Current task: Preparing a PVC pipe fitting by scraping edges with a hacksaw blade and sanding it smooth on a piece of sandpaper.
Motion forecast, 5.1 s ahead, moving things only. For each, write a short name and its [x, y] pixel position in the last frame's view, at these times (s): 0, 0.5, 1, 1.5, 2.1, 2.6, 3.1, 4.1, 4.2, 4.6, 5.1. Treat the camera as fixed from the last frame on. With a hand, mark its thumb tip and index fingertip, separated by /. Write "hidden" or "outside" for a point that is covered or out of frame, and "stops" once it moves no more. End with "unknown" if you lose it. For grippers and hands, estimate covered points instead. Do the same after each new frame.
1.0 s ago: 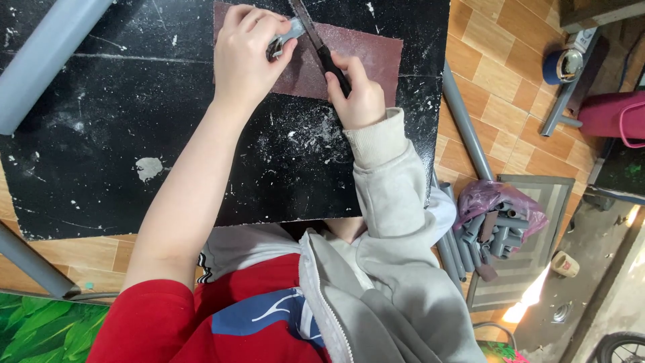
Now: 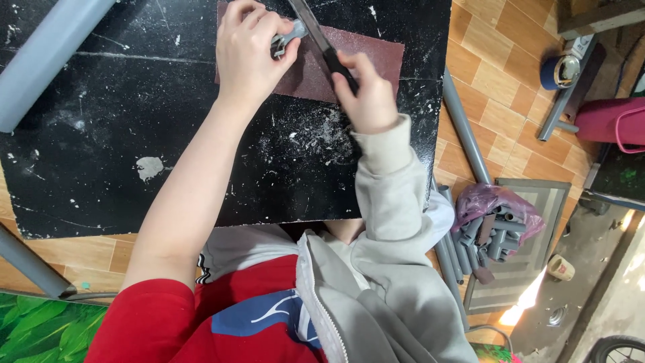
hacksaw blade with black handle: [321, 41] [326, 46] [323, 45] [321, 47] [326, 44] [320, 47] [320, 48] [341, 96] [329, 72] [299, 3] [320, 57]
right hand: [337, 75]/[341, 61] [341, 76]/[345, 65] [335, 79]/[341, 69] [331, 84]/[339, 71] [337, 81]/[342, 59] [325, 77]/[331, 59] [330, 80]/[333, 64] [368, 176]/[375, 157] [356, 156]/[364, 138] [315, 64]/[321, 48] [345, 149]/[352, 136]

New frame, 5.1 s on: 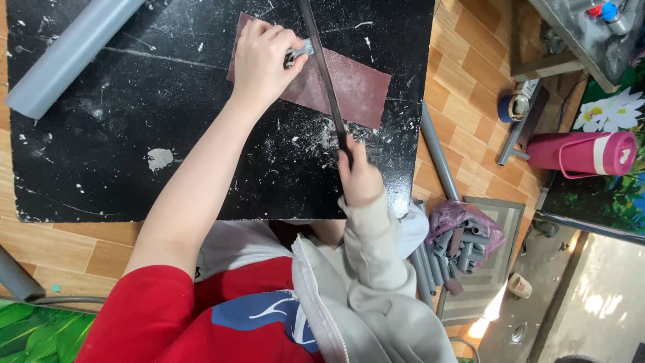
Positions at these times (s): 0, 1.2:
hacksaw blade with black handle: [324, 73] outside
small gray PVC fitting: [298, 52] [307, 71]
left hand: [304, 54]/[296, 51] [310, 76]/[310, 63]
right hand: [342, 154]/[348, 144] [327, 74]/[337, 63]

